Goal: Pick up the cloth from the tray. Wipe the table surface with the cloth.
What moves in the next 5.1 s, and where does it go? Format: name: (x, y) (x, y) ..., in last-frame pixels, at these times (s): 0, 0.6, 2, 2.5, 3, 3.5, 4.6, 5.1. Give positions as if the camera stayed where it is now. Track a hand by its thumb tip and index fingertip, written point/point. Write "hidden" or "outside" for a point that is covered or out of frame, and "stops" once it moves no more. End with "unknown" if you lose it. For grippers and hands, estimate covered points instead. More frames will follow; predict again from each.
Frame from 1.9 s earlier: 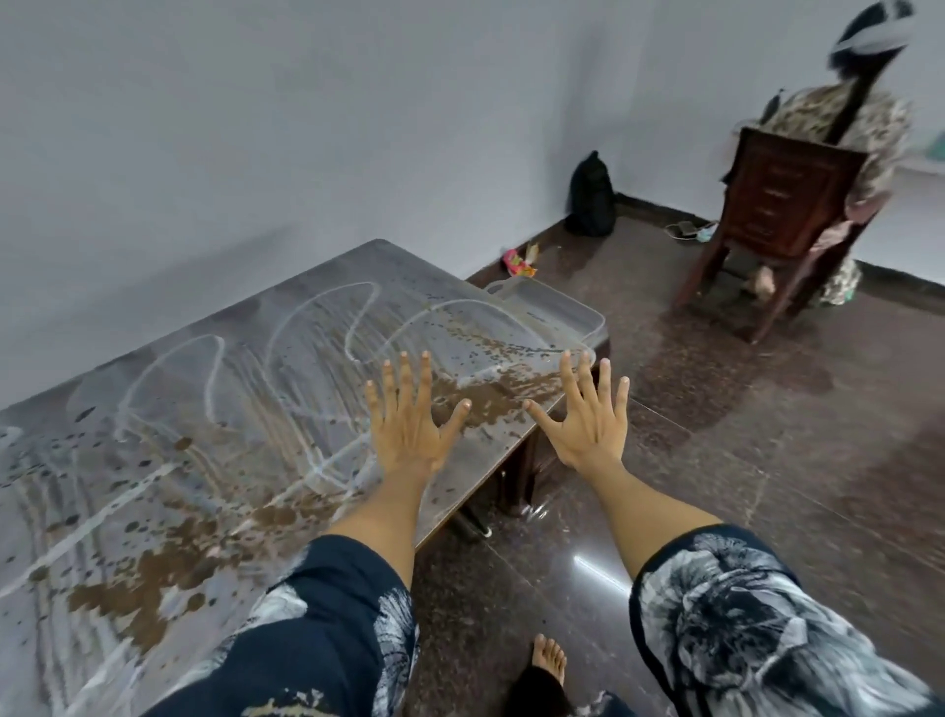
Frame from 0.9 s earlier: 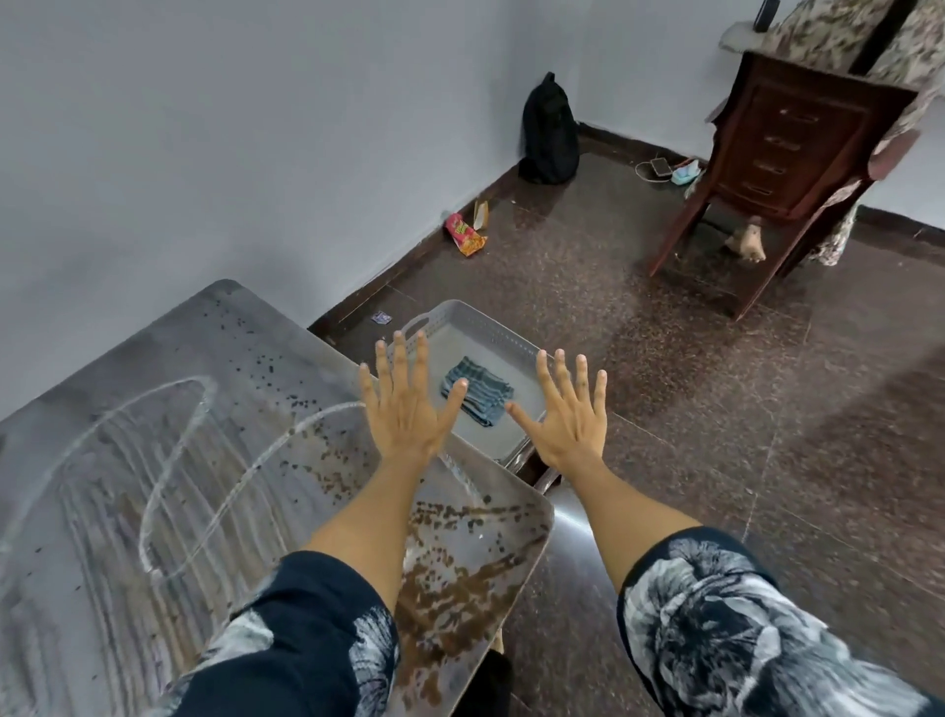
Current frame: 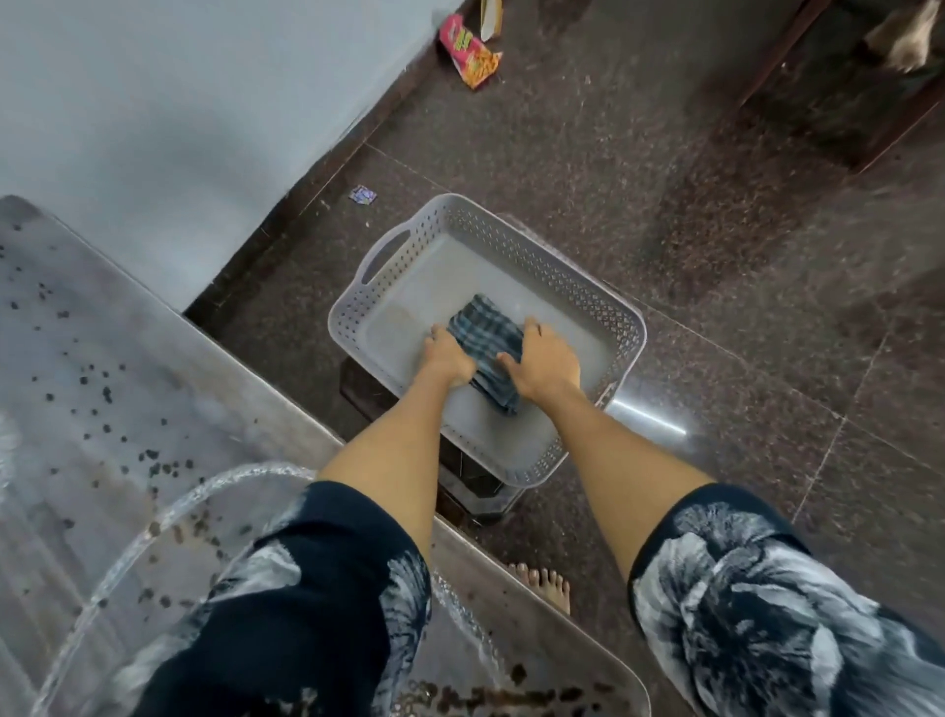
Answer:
blue checked cloth: (489, 349) (504, 345) outside hidden outside outside outside outside
left hand: (471, 365)/(438, 341) (476, 299)/(466, 312) outside unknown
right hand: (502, 350)/(530, 321) (524, 329)/(524, 336) outside unknown

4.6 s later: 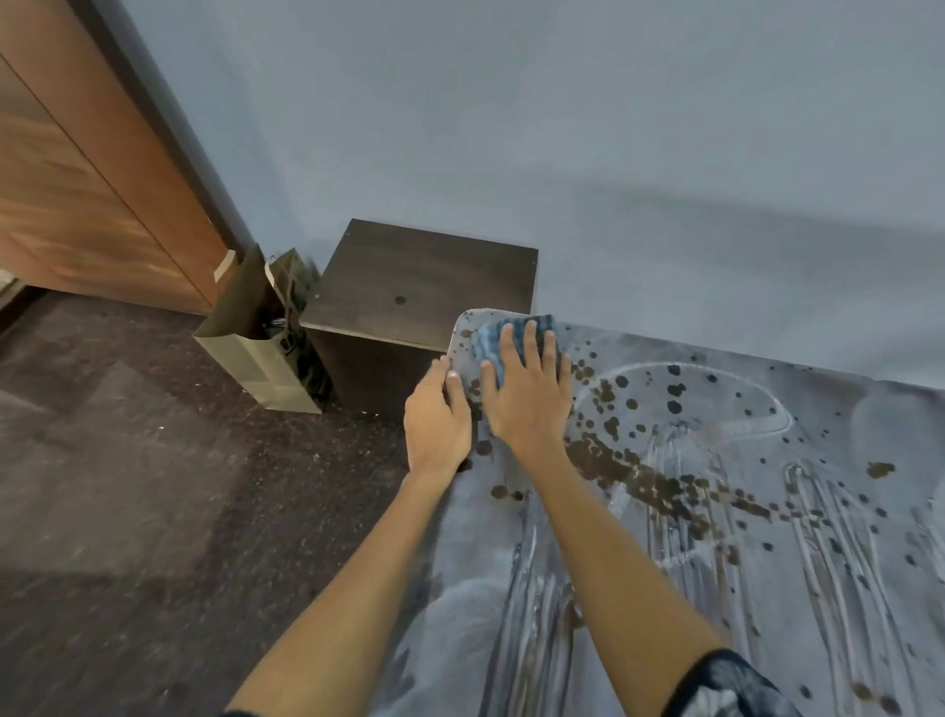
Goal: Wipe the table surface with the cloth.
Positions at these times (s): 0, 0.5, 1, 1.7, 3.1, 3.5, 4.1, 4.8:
blue checked cloth: (514, 347) (489, 376) (463, 369) (527, 404) (518, 407) (473, 425) (469, 470) (502, 522)
left hand: (454, 372)/(448, 355) (418, 392)/(447, 415) (412, 389)/(439, 404) (410, 396)/(439, 398) (400, 399)/(440, 411) (396, 403)/(429, 456) (385, 461)/(431, 481) (385, 518)/(412, 563)
right hand: (489, 360)/(511, 323) (489, 394)/(481, 356) (459, 386)/(450, 353) (522, 414)/(520, 378) (517, 411)/(510, 371) (459, 456)/(447, 421) (459, 515)/(446, 478) (500, 559)/(488, 519)

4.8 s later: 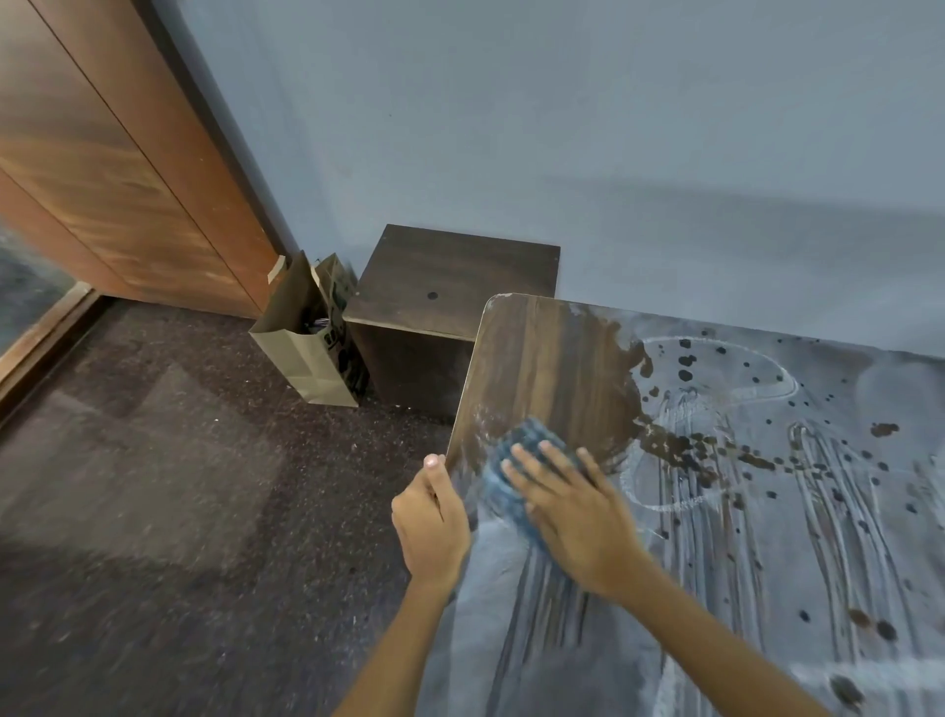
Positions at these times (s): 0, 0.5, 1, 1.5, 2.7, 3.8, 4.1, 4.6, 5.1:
blue checked cloth: (529, 470) (510, 485) (498, 517) (492, 502) (479, 556) (544, 524) (517, 660) (468, 640) (497, 602)
left hand: (430, 456)/(452, 496) (426, 463)/(456, 500) (403, 477)/(446, 480) (373, 504)/(440, 509) (360, 547)/(420, 548) (364, 581)/(415, 561) (355, 577)/(412, 561) (340, 600)/(399, 578) (325, 677)/(387, 639)
right hand: (527, 498)/(517, 470) (512, 529)/(495, 492) (478, 573)/(464, 531) (468, 538)/(458, 486) (458, 615)/(442, 550) (514, 539)/(518, 474) outside/(484, 662) outside/(430, 648) (469, 627)/(460, 557)

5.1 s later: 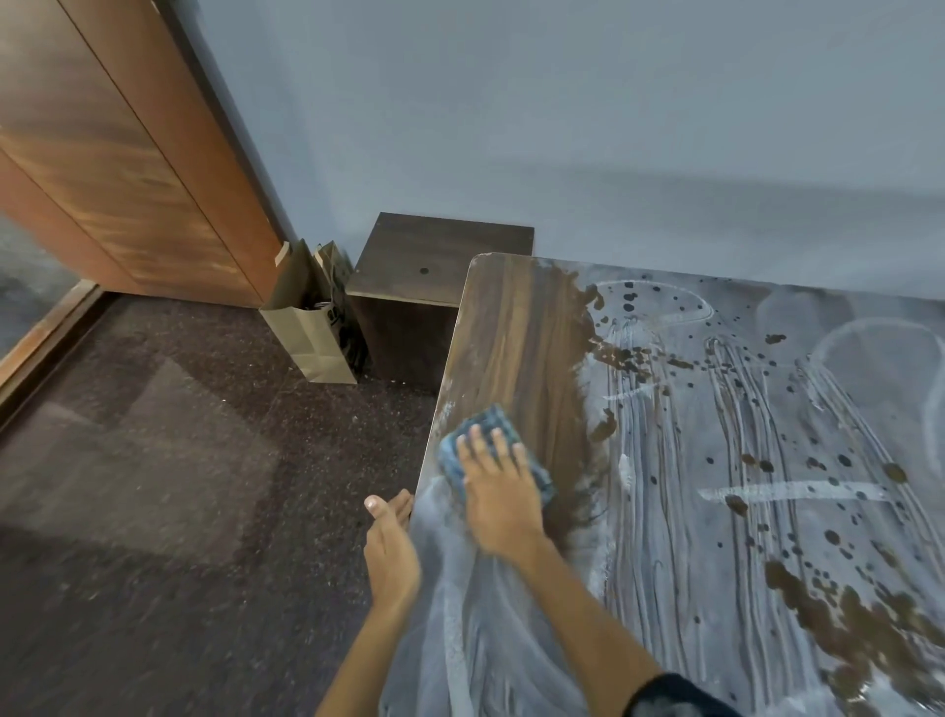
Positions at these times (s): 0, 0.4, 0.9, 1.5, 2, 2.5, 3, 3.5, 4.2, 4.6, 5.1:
blue checked cloth: (489, 457) (545, 506) (451, 540) (452, 593) (506, 497) (561, 541) (451, 630) (507, 438) (509, 493) (509, 679) (415, 685)
left hand: (370, 494)/(409, 490) (360, 515)/(405, 503) (336, 532)/(393, 525) (322, 556)/(387, 545) (319, 590)/(382, 570) (321, 573)/(387, 561) (319, 547)/(383, 535) (320, 544)/(388, 534) (307, 593)/(377, 574) (285, 675)/(363, 641) (268, 711)/(352, 682)
right hand: (469, 474)/(460, 428) (547, 534)/(534, 487) (456, 596)/(427, 554) (452, 663)/(426, 609) (488, 522)/(474, 464) (571, 591)/(548, 531) (466, 703)/(428, 659) (488, 462)/(482, 413) (494, 522)/(480, 465) outside/(482, 691) outside/(366, 665)

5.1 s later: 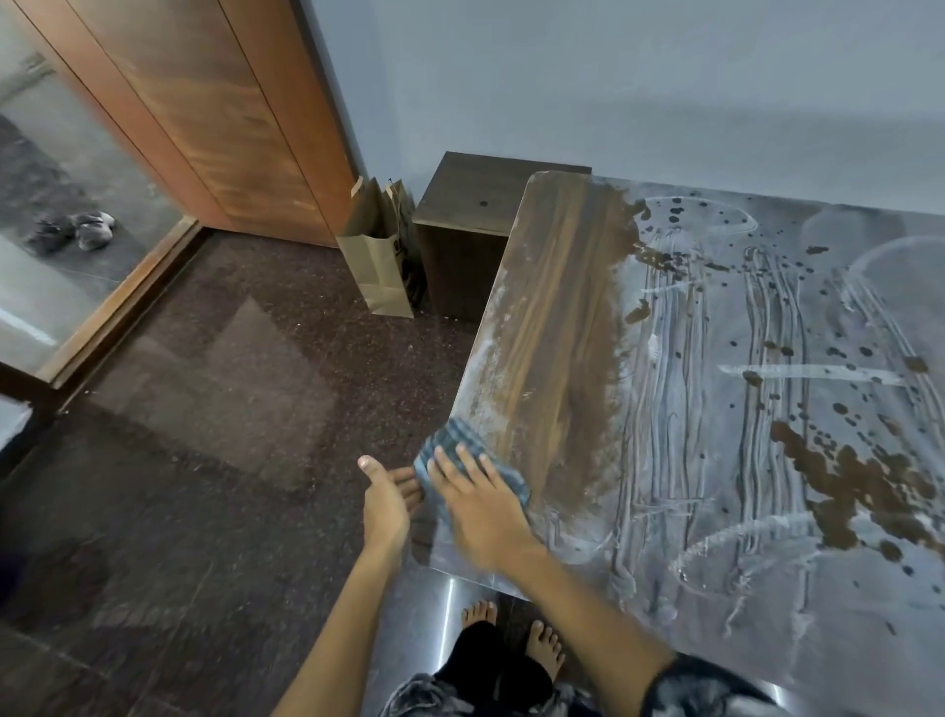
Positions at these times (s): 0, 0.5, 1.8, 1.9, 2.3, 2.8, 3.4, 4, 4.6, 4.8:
blue checked cloth: (465, 467) (539, 453) (529, 514) (473, 533) (522, 528) (512, 557) (513, 547) (542, 508) (621, 313) (623, 279)
left hand: (363, 454)/(418, 466) (374, 441)/(427, 462) (393, 435)/(434, 456) (394, 435)/(436, 457) (395, 433)/(435, 452) (401, 421)/(442, 444) (425, 403)/(443, 424) (476, 380)/(462, 373) (596, 330)/(576, 312) (602, 301)/(584, 283)
right hand: (452, 499)/(430, 447) (525, 470)/(521, 417) (501, 530)/(509, 484) (451, 564)/(451, 514) (517, 546)/(520, 495) (513, 568)/(514, 535) (505, 558)/(505, 526) (535, 539)/(531, 505) (619, 317)/(615, 289) (622, 277)/(617, 252)

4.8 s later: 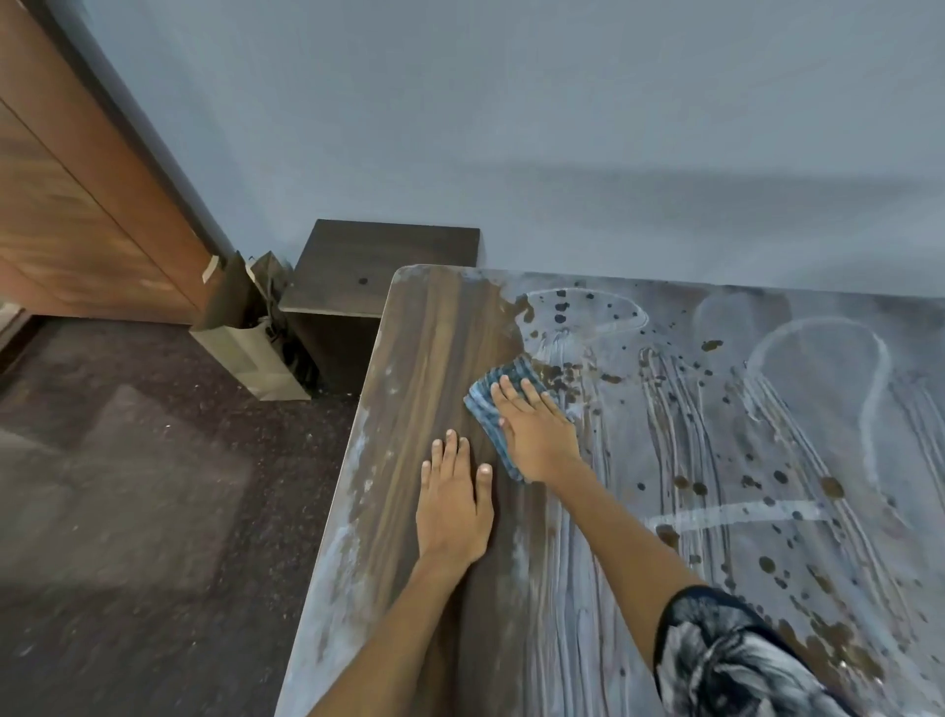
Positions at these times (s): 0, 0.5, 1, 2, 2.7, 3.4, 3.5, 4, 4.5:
blue checked cloth: (508, 411) (520, 400) (489, 315) (512, 278) (481, 282) (505, 302) (489, 344) (529, 359) (574, 381)
left hand: (480, 460)/(459, 427) (458, 379)/(442, 349) (467, 381)/(448, 362) (466, 382)/(446, 360) (465, 382)/(447, 361) (460, 382)/(445, 359) (458, 383)/(443, 359) (451, 391)/(443, 357) (455, 435)/(462, 403)
right hand: (506, 412)/(497, 377) (517, 433)/(505, 390) (482, 327)/(475, 291) (493, 290)/(498, 256) (466, 300)/(465, 263) (495, 324)/(493, 284) (480, 372)/(469, 329) (516, 389)/(507, 341) (557, 390)/(560, 344)

